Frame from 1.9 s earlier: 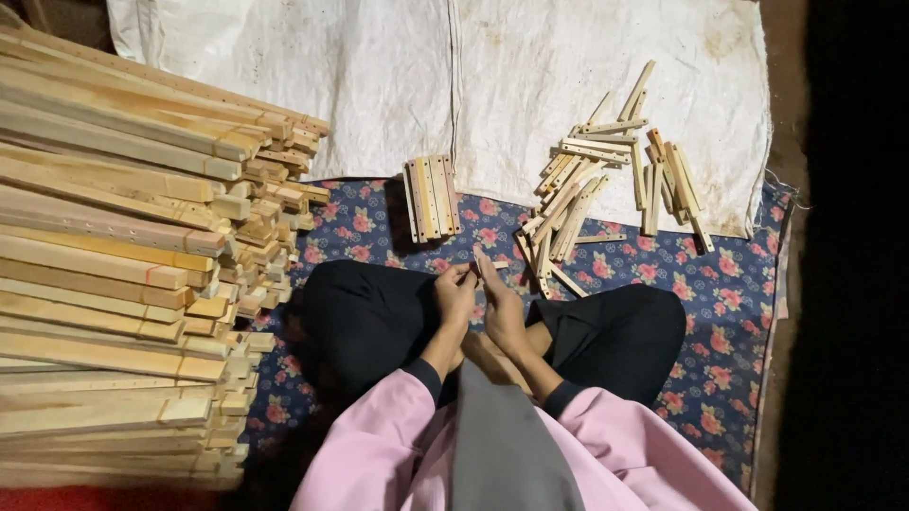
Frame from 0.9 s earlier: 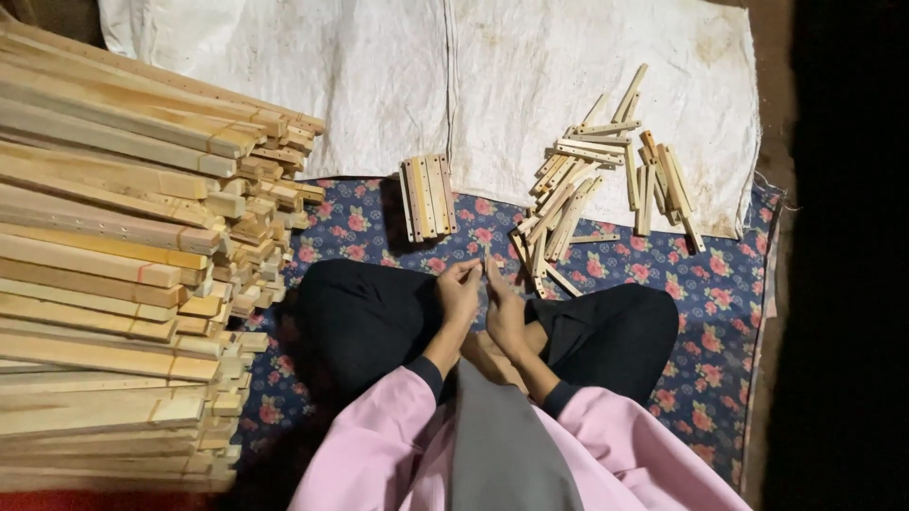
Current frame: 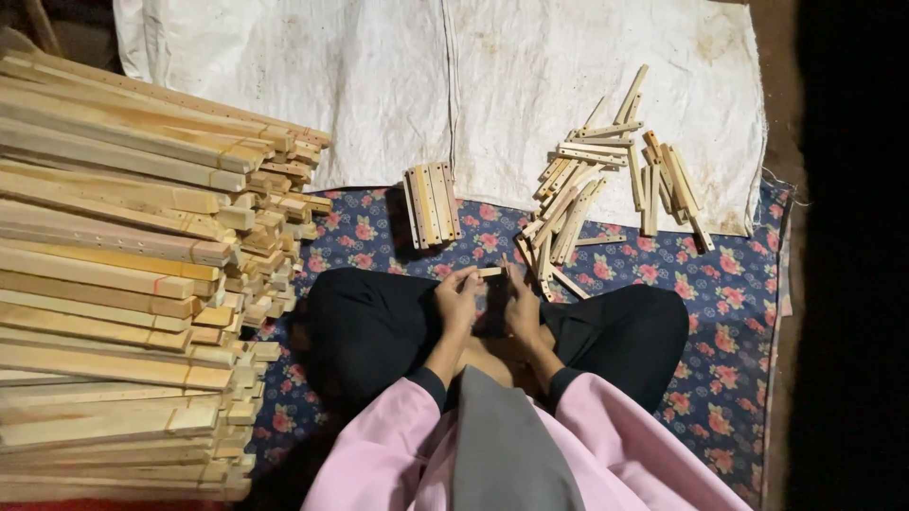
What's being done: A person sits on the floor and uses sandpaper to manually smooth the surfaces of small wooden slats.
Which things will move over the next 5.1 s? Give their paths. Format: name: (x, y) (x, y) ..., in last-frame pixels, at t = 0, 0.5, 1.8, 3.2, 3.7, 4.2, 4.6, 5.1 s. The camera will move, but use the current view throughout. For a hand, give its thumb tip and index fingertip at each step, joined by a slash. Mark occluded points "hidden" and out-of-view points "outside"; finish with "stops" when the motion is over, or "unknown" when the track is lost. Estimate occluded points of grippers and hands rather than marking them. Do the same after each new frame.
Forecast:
brown sandpaper piece: (507, 275) (505, 274) (498, 274) (486, 279) (490, 278) (495, 279) (506, 278) (483, 281)
right hand: (513, 296)/(508, 264) (509, 294)/(501, 260) (499, 293)/(493, 261) (498, 297)/(484, 266) (501, 301)/(487, 271) (499, 285)/(501, 265) (505, 311)/(505, 272) (494, 307)/(479, 276)

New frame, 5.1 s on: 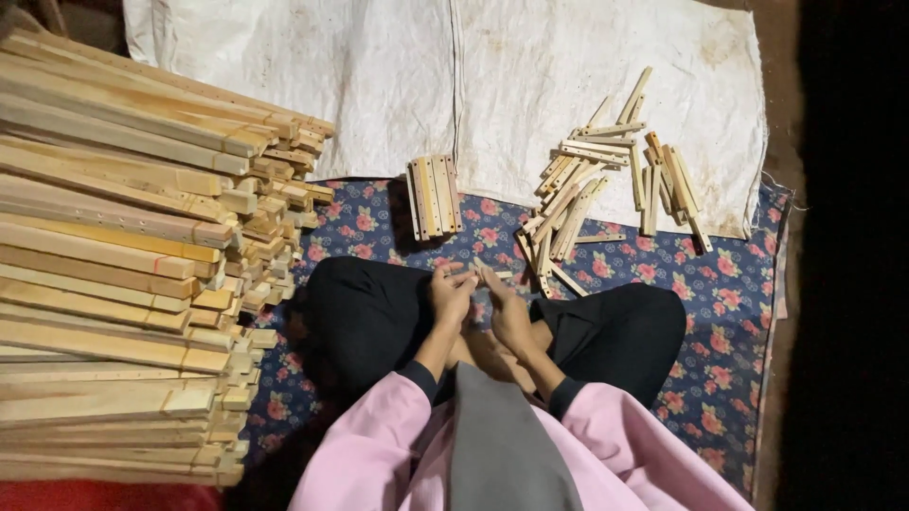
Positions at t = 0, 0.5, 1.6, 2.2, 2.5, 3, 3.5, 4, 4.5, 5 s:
brown sandpaper piece: (484, 274) (506, 294) (400, 213) (413, 201) (490, 221) (544, 239) (557, 267) (502, 277) (510, 275) (485, 262)
small pale wooden slat: (481, 275) (488, 290) (406, 202) (407, 191) (415, 200) stops
small tan wooden slat: hidden hidden hidden hidden hidden (533, 227) (532, 258) (480, 277) (480, 275) (488, 269)
left hand: (476, 279)/(460, 266) (486, 293)/(482, 286) (404, 231)/(395, 217) (406, 223)/(399, 210) (480, 236)/(482, 230) (539, 251)/(542, 240) (535, 272)/(531, 262) (481, 287)/(478, 276) (477, 278)/(470, 274) (468, 271)/(463, 267)
right hand: (496, 300)/(480, 269) (515, 297)/(519, 285) (402, 223)/(396, 202) (419, 221)/(411, 198) (489, 240)/(487, 223) (542, 242)/(543, 230) (560, 272)/(566, 267) (505, 291)/(510, 285) (514, 289)/(510, 258) (484, 285)/(482, 260)

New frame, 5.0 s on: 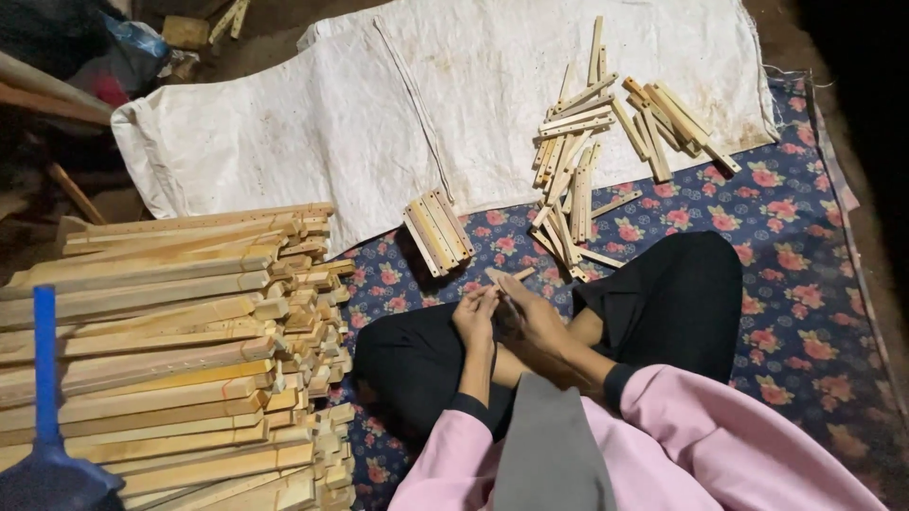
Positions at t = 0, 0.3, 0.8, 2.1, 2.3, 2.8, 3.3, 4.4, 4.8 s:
brown sandpaper piece: (498, 281) (493, 283) (521, 276) (507, 292) (522, 283) (513, 283) (519, 281) (501, 294) (501, 294)
right hand: (505, 304)/(495, 280) (494, 325)/(488, 280) (524, 298)/(512, 262) (510, 302)/(499, 289) (520, 286)/(508, 289) (519, 287)/(505, 283) (514, 287)/(510, 291) (504, 302)/(500, 296) (504, 302)/(498, 294)

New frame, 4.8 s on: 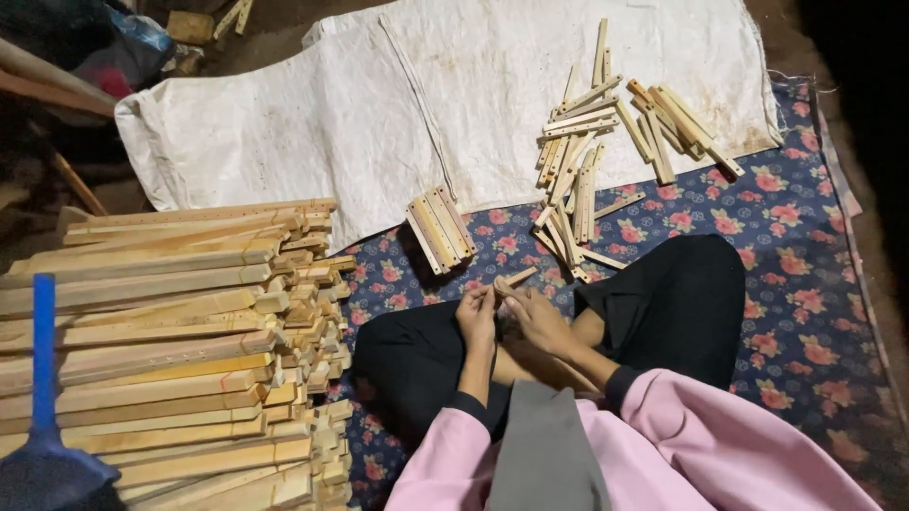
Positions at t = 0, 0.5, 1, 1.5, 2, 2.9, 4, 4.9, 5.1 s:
brown sandpaper piece: (501, 290) (533, 274) (509, 278) (502, 287) (512, 285) (531, 278) (535, 280) (506, 285) (523, 277)
right hand: (504, 298)/(498, 290) (531, 281)/(528, 270) (513, 287)/(509, 282) (505, 293)/(500, 290) (515, 294)/(508, 283) (529, 280)/(526, 273) (534, 282)/(529, 276) (513, 297)/(503, 286) (524, 283)/(518, 273)

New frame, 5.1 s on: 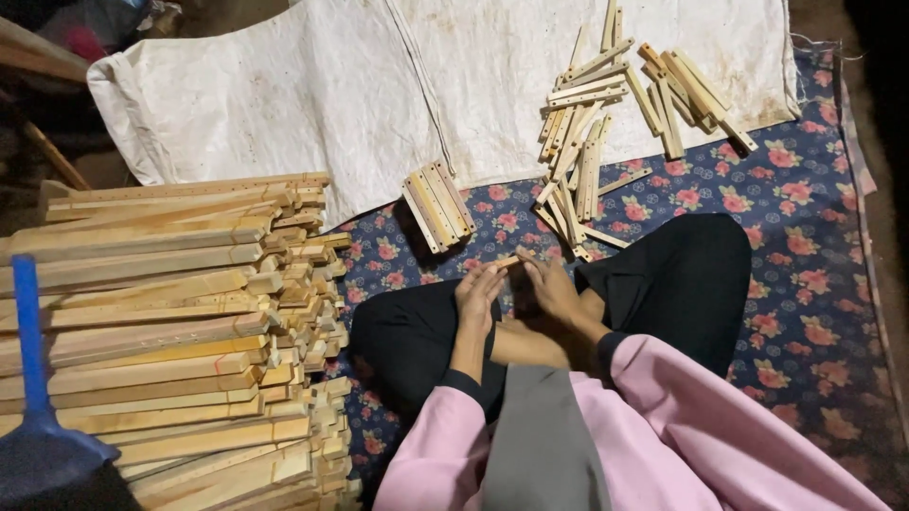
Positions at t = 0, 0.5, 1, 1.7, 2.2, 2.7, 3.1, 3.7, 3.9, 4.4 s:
brown sandpaper piece: (524, 258) (513, 262) (517, 264) (500, 268) (504, 261) (542, 251) (502, 263) (508, 260) (538, 251) (510, 258)
small tan wooden slat: (501, 264) (510, 264) (508, 264) (518, 254) stops
right hand: (525, 264)/(519, 254) (519, 272)/(512, 264) (520, 269)/(514, 260) (507, 281)/(501, 274) (511, 276)/(506, 273) (538, 257)/(541, 262) (505, 274)/(503, 272) (511, 272)/(507, 265) (537, 255)/(536, 252) (514, 267)/(508, 256)

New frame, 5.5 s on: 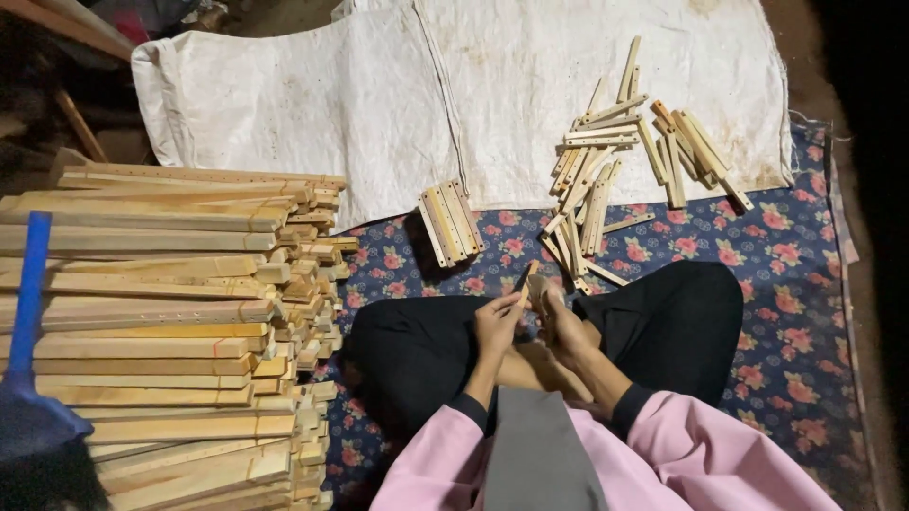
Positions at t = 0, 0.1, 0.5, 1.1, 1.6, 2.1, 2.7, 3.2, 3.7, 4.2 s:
brown sandpaper piece: (538, 290) (537, 284) (487, 248) (467, 232) (478, 232) (585, 260) (593, 274) (529, 294) (524, 286) (545, 282)
small tan wooden slat: (525, 288) (523, 275) (472, 231) (462, 221) stops
small pale wooden slat: hidden hidden hidden hidden hidden (568, 244) (573, 261) (536, 281) (532, 283) (524, 287)
left hand: (521, 308)/(520, 294) (522, 305)/(517, 290) (485, 280)/(479, 264) (466, 266)/(461, 245) (474, 266)/(468, 247) (556, 274)/(554, 265) (569, 292)/(563, 276) (516, 300)/(509, 294) (507, 297)/(500, 289) (508, 298)/(501, 290)
right hand: (546, 285)/(532, 305) (545, 279)/(526, 297) (490, 248)/(488, 256) (472, 234)/(470, 239) (483, 234)/(478, 243) (584, 261)/(577, 265) (595, 252)/(580, 277) (538, 300)/(524, 282) (520, 293)/(520, 291) (543, 284)/(541, 272)

